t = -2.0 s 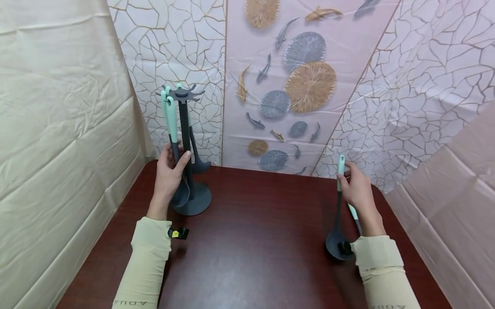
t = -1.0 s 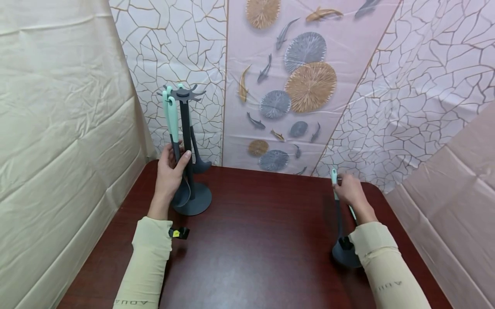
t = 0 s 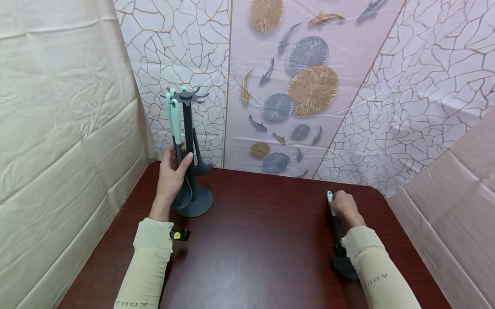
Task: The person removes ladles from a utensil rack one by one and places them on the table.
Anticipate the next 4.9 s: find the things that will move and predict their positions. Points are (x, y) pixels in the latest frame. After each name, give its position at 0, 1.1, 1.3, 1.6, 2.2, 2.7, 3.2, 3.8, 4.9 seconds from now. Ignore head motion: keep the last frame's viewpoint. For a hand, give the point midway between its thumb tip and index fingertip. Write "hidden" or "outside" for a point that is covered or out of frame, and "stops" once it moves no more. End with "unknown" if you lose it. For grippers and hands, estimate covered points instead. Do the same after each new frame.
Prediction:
grey ladle with mint handle: (337, 232) (337, 237) (348, 241) stops
left hand: (192, 149) (192, 148) (193, 149) (192, 150) (195, 153) (199, 157) (200, 157) (191, 154) (189, 151)
right hand: (336, 202) (334, 194) (334, 188) (329, 180) (316, 163) (302, 159) (296, 162) (292, 162) (279, 160)

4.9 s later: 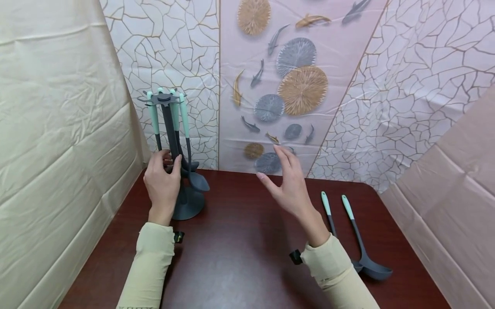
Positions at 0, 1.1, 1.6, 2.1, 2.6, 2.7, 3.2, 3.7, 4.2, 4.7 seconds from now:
grey ladle with mint handle: (188, 144) (188, 144) (188, 144) (188, 144) (188, 144) (188, 144) (175, 153) (168, 154) (177, 153) (182, 152)
right hand: (271, 160) (252, 153) (234, 137) (215, 123) (195, 116) (193, 116) (184, 121) (183, 120) (187, 120) (190, 120)

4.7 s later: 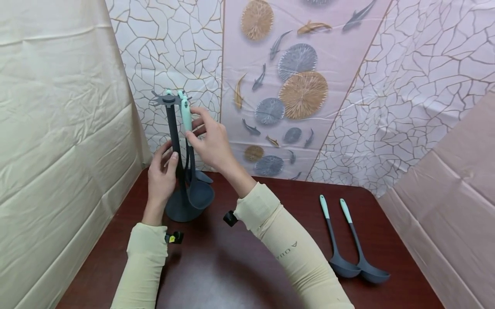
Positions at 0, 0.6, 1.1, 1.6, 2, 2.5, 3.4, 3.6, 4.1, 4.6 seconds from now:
grey ladle with mint handle: (191, 153) (199, 153) (214, 157) (227, 157) (231, 160) (240, 164) (259, 172) (263, 172) (270, 174) (278, 177)
right hand: (193, 121) (200, 122) (215, 125) (229, 124) (233, 127) (243, 131) (263, 138) (267, 138) (274, 140) (283, 144)

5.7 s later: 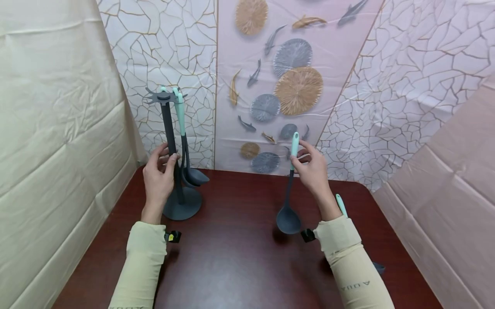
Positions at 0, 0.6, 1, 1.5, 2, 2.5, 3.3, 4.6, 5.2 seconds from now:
grey ladle with mint handle: (291, 183) (296, 190) (298, 196) (299, 203) (302, 209) (303, 214) (304, 221) (304, 229) (304, 231)
right hand: (298, 148) (303, 154) (304, 158) (305, 166) (307, 171) (307, 176) (307, 183) (304, 196) (302, 198)

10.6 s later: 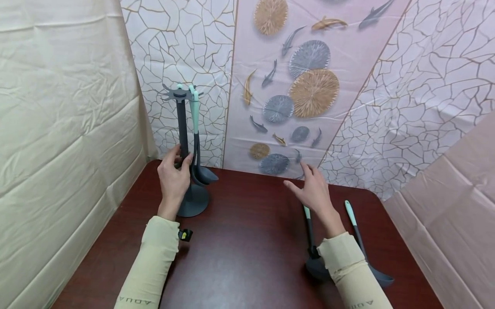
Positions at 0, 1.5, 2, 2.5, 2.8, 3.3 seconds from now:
right hand: (298, 171) (282, 155) (269, 150) (252, 145) (241, 146) (228, 146)

